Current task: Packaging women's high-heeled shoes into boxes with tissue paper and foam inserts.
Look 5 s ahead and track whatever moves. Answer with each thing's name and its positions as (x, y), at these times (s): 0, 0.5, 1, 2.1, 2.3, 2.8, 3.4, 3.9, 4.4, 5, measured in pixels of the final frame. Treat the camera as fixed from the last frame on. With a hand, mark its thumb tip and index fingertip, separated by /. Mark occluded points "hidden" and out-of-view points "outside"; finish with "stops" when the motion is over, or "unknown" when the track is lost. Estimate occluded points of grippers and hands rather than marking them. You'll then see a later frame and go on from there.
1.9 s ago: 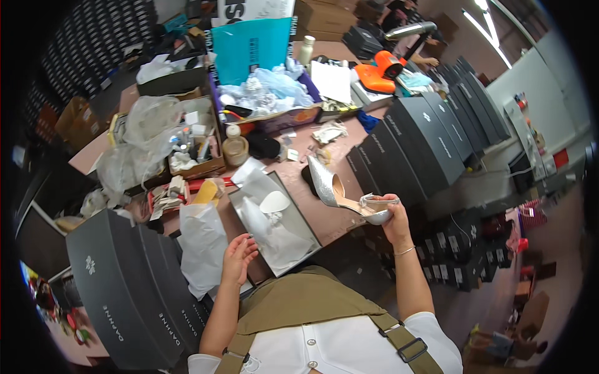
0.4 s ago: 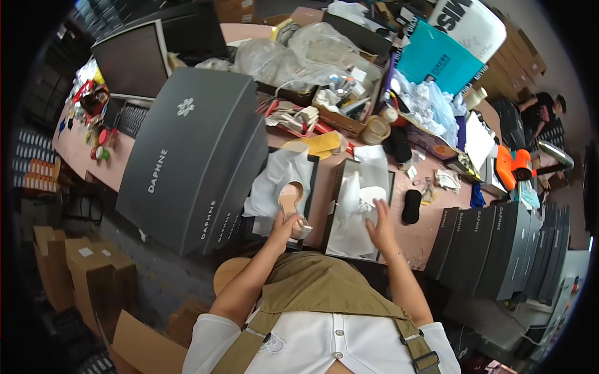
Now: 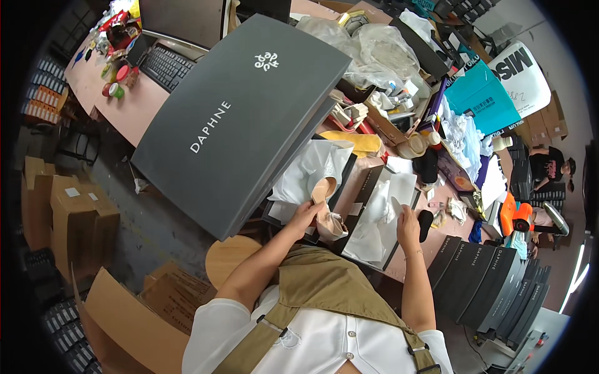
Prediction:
silver high-heeled shoe: (325, 198) (346, 214) (367, 224) (366, 229) (376, 223) (397, 243) (406, 244) stops
white foam insert: (397, 206) (358, 220) (371, 231) hidden hidden hidden hidden hidden hidden hidden
left hand: (324, 204)/(324, 205) (345, 233)/(341, 221) (363, 256)/(358, 237) (356, 255)/(357, 236) (365, 257)/(367, 233) (402, 253)/(416, 208) (405, 257)/(414, 212) (407, 244)/(409, 198) (402, 232)/(402, 205) (400, 233)/(399, 195)
right hand: (398, 217)/(400, 206) (365, 222)/(366, 212) (375, 231)/(376, 222) (361, 228)/(370, 218) (375, 247)/(392, 217) (386, 284)/(403, 236) (389, 284)/(401, 238) (398, 285)/(415, 235) (415, 279)/(407, 252) (412, 279)/(402, 252)

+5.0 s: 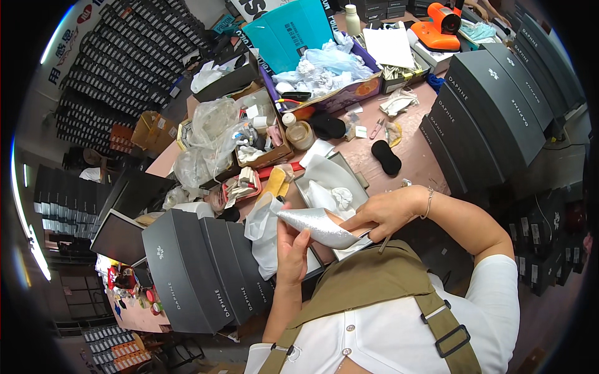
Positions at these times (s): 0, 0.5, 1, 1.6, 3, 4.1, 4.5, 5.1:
silver high-heeled shoe: (326, 229) (328, 236) (326, 238) (326, 237) (313, 239) (277, 240) (267, 238) (267, 238)
silver high-heeled shoe: hidden hidden hidden hidden (329, 199) (334, 205) (331, 229) (326, 225)
white tissue wrapping sheet: (328, 180) (328, 180) (328, 180) (328, 180) (328, 180) (339, 195) (340, 229) (324, 232)
crumpled tissue wad: (343, 197) (343, 197) (343, 197) (343, 197) (341, 195) (262, 230) hidden hidden
left hand: (307, 232)/(288, 207) (320, 245)/(298, 213) (326, 251)/(297, 215) (325, 250)/(287, 212) (316, 245)/(320, 237) (281, 240)/(271, 238) (313, 218)/(311, 211) (276, 231)/(293, 218)
right hand: (376, 235)/(342, 230) (374, 242)/(343, 239) (374, 244)/(341, 239) (372, 244)/(340, 236) (343, 199)/(337, 183) (349, 231)/(351, 217) (358, 234)/(353, 228) (352, 206)/(347, 188)

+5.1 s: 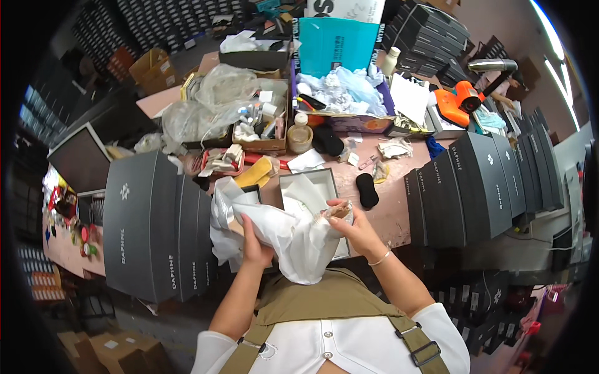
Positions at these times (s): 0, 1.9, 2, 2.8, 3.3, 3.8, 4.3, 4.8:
silver high-heeled shoe: (299, 229) (276, 245) (276, 244) (295, 244) (300, 244) (299, 246) (298, 242) (295, 246)
white tissue wrapping sheet: (295, 236) (298, 202) stops
white foam insert: hidden hidden hidden (316, 192) (316, 192) (316, 192) (292, 221) (285, 235)
left hand: (249, 218)/(267, 212) (249, 234)/(275, 230) (249, 234)/(276, 230) (272, 208)/(274, 204) (277, 203)/(283, 196) (275, 214)/(278, 205) (272, 231)/(296, 224) (290, 238)/(294, 232)
right hand: (334, 220)/(333, 203) (315, 219)/(316, 214) (312, 218)/(314, 209) (268, 234)/(275, 237) (292, 256)/(291, 234) (298, 272)/(287, 255) (323, 199)/(323, 198) (309, 220)/(308, 207)

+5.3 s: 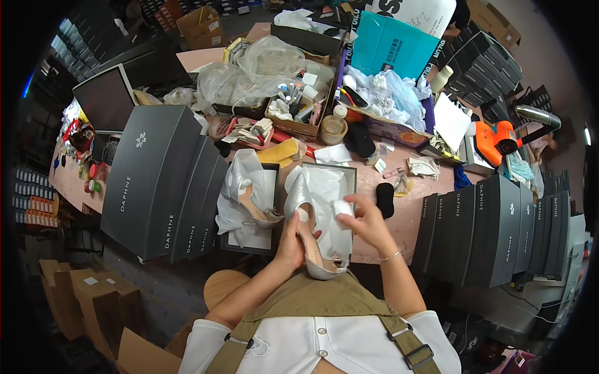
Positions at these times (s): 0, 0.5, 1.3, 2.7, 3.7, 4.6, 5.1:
silver high-heeled shoe: (246, 197) (246, 197) (253, 207) (296, 207) (316, 210) (292, 218) (322, 230)
silver high-heeled shoe: (307, 229) (326, 235) (314, 226) (326, 216) stops
white tissue shoe bag: (234, 211) (234, 211) (234, 211) (234, 211) (234, 211) (234, 211) (245, 190)
crumpled tissue wad: (343, 209) (328, 216) hidden hidden hidden hidden hidden
black sponge pad: (385, 199) (385, 199) (385, 199) (385, 194) (356, 175) (377, 197) (384, 204)
left hand: (293, 212)/(307, 211) (315, 217)/(331, 218) (247, 208)/(252, 204) (294, 211)/(292, 204) (313, 230)/(314, 212) (291, 209)/(304, 210) (273, 193)/(265, 178)
right hand: (339, 220)/(348, 199) (321, 225)/(331, 205) (327, 221)/(322, 211) (373, 198)/(384, 192) (358, 197)/(344, 182) (361, 182)/(350, 172) (340, 272)/(332, 264)

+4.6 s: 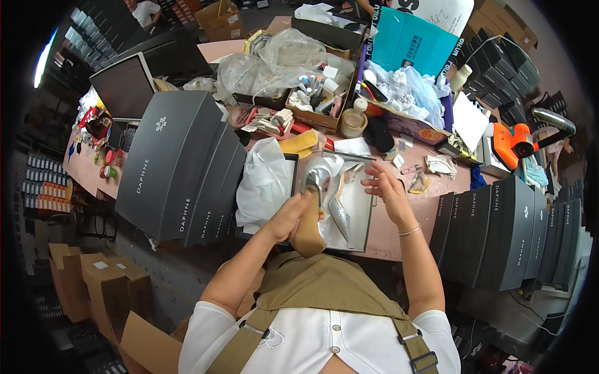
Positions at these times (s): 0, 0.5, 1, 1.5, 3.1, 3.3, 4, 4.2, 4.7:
silver high-heeled shoe: (310, 208) (339, 222) (387, 215) (360, 276) (391, 252) (394, 260) outside outside outside
white tissue shoe bag: (262, 185) (264, 180) (291, 155) (333, 183) (397, 242) (397, 253) outside outside outside
left hand: (309, 199)/(322, 201) (291, 183)/(284, 169) (301, 150)/(297, 154) (324, 210)/(340, 192) (355, 297)/(386, 302) (359, 307)/(380, 314) outside outside outside
right hand: (379, 175)/(369, 166) (354, 265)/(346, 257) (416, 244)/(382, 231) (391, 318)/(361, 284) (363, 267)/(371, 253) (359, 283)/(364, 268) outside/(378, 372) outside outside

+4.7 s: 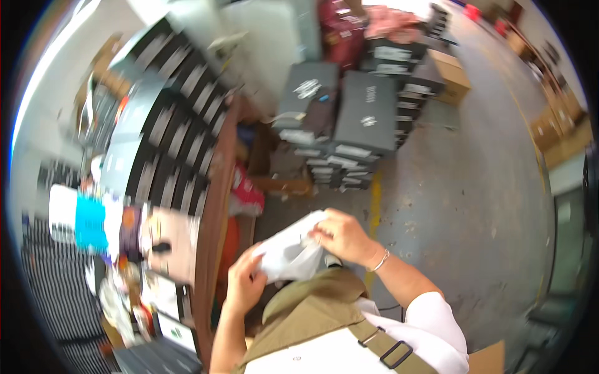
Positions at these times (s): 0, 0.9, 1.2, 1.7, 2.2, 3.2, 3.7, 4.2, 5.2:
silver high-heeled shoe: (290, 251) (167, 331) (162, 340) (156, 245) (149, 251) (163, 289) (160, 292) (176, 286) hidden
silver high-heeled shoe: (162, 290) (162, 290) (162, 290) (162, 290) (162, 291) (167, 330) stops
white tissue shoe bag: (290, 251) (145, 334) (138, 337) (145, 250) (139, 256) (151, 292) (149, 296) (166, 289) (154, 296)
white tissue wrapping sheet: (158, 295) (158, 295) (158, 295) (158, 295) (149, 288) (156, 323) (148, 328) stops
open gray shoe box: (167, 295) (167, 295) (167, 295) (167, 295) (167, 295) (170, 282) stops
left hand: (258, 270)/(264, 250) (191, 346)/(200, 330) (166, 356)/(166, 339) (164, 292)/(154, 290) (167, 294)/(168, 292) (176, 332)/(171, 331) (171, 303)/(163, 298) (195, 293)/(186, 286) (165, 330)/(167, 328)
right hand: (313, 236)/(318, 234) (164, 354)/(158, 356) (170, 328)/(175, 329) (146, 237)/(155, 242) (142, 256)/(152, 245) (172, 305)/(170, 302) (163, 290)/(160, 287) (180, 278)/(169, 265) (163, 287)/(154, 279)

